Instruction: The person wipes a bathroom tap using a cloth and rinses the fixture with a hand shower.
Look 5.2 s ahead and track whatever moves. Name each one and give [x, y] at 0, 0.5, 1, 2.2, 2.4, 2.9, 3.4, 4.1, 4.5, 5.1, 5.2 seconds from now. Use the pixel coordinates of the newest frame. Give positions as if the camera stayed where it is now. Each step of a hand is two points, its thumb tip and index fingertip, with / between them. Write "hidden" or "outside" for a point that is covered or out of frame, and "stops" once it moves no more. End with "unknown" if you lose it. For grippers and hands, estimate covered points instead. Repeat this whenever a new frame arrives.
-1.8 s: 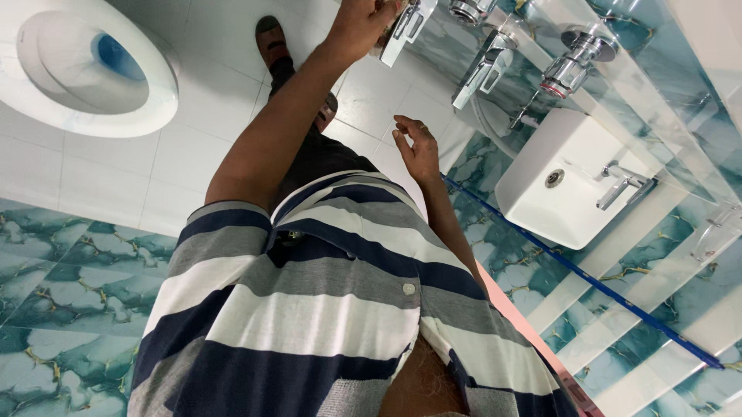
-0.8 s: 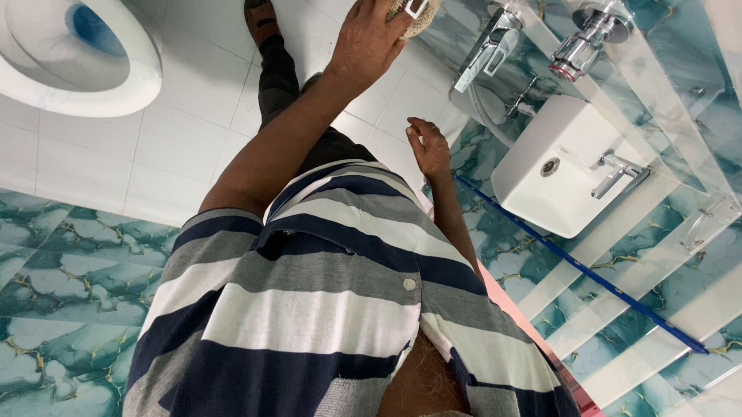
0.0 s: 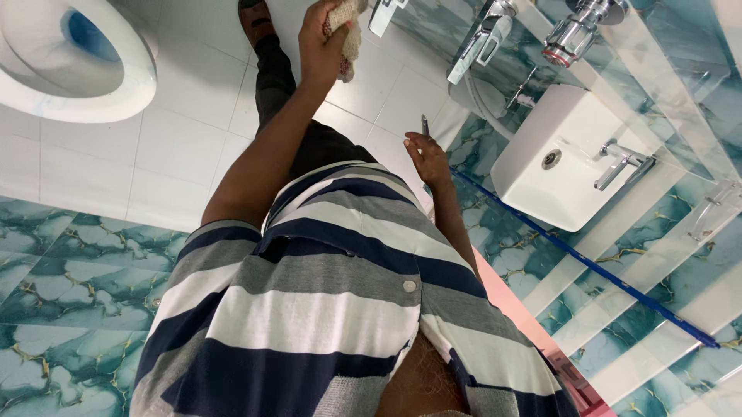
beige burlap cloth: [347, 29] [378, 21] [410, 14] [367, 7] [366, 13] [361, 13] [371, 20] [348, 10] [353, 14] [367, 13] [360, 16]
right hand: [407, 141]/[409, 134] [405, 142]/[407, 137] [406, 136]/[409, 131] [363, 13]/outside [370, 25]/outside outside/[387, 20] [378, 30]/outside [346, 24]/outside [348, 24]/[377, 1] [376, 19]/[400, 5] [355, 41]/[379, 21]

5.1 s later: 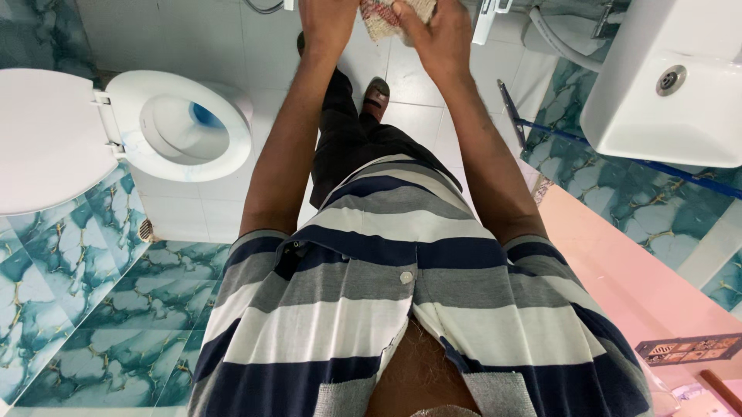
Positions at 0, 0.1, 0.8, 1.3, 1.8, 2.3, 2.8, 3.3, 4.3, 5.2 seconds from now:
beige burlap cloth: [388, 16] [384, 21] [420, 86] [431, 67] [436, 79] [475, 77] [492, 94] [463, 79] [497, 79] [513, 80]
right hand: [399, 18]/outside [386, 48]/[406, 16] [433, 99]/[423, 74] [473, 105]/[467, 96] [441, 103]/[461, 76] [533, 81]/[529, 64] [529, 149]/[538, 130] [491, 172]/[504, 139] [514, 88]/[573, 34] [579, 93]/[601, 91]

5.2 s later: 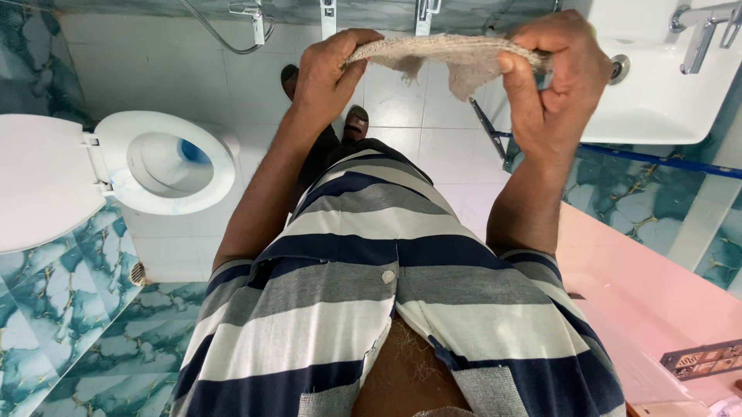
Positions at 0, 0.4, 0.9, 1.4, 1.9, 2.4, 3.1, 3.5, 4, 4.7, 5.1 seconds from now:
beige burlap cloth: [446, 56] [431, 55] [435, 127] [422, 98] [407, 88] [367, 48] [366, 56] [368, 54] [382, 67] [379, 95] [380, 93]
left hand: [366, 57]/[375, 33] [308, 42]/[307, 28] [261, 163]/[295, 111] [392, 64]/[444, 52] [406, 33]/[441, 32] [360, 48]/[393, 46] [336, 44]/[349, 20] [317, 12]/outside [371, 98]/[332, 40] [358, 102]/[354, 82] [358, 86]/[353, 70]
right hand: [498, 51]/[518, 47] [549, 56]/[574, 46] [676, 139]/[654, 112] [508, 47]/[490, 15] [451, 35]/[437, 9] [383, 110]/[406, 93] [430, 106]/[435, 26] [390, 66]/[386, 48] [401, 56]/[405, 23] [392, 106]/[398, 86] [445, 72]/[408, 66]

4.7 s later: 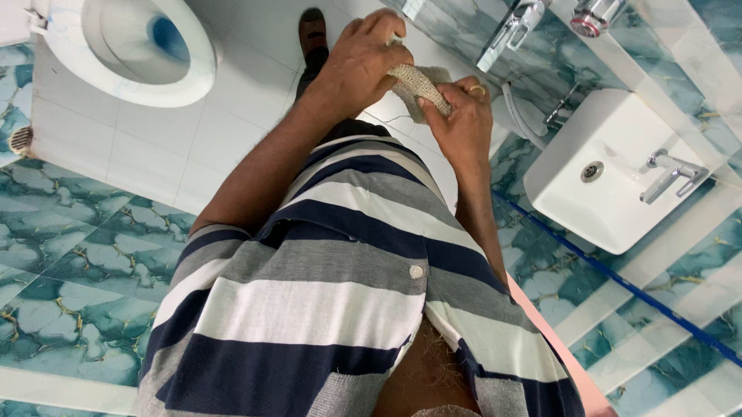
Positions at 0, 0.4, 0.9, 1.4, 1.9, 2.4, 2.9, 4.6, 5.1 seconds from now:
beige burlap cloth: [420, 88] [423, 87] [430, 82] [460, 119] [448, 163] [443, 165] [428, 129] hidden outside
left hand: [399, 83]/[409, 62] [419, 69]/[419, 51] [428, 71]/[426, 47] [311, 93]/[298, 124] [310, 120]/[295, 136] [291, 150]/[278, 169] [296, 157]/[285, 171] [312, 106]/[307, 124] [312, 96]/[316, 104]
right hand: [423, 105]/[437, 91] [486, 104]/[451, 78] [462, 98]/[434, 66] [457, 126]/[465, 115] [442, 168]/[455, 152] [439, 168]/[450, 156] [427, 134]/[437, 119] unknown

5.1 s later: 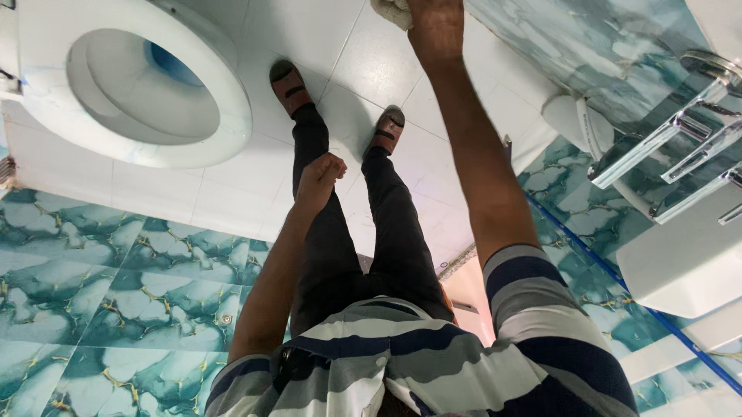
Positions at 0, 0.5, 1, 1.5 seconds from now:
beige burlap cloth: [391, 12] [429, 4] [422, 9] [380, 60]
left hand: [341, 165]/[344, 171] [337, 194]/[335, 185] stops
right hand: [427, 18]/outside outside [433, 2]/outside [384, 67]/[401, 45]

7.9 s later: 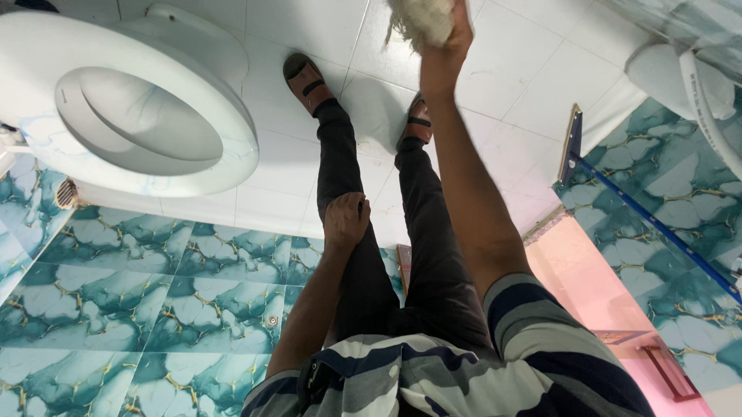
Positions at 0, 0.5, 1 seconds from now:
beige burlap cloth: [420, 21] [403, 27] [389, 33]

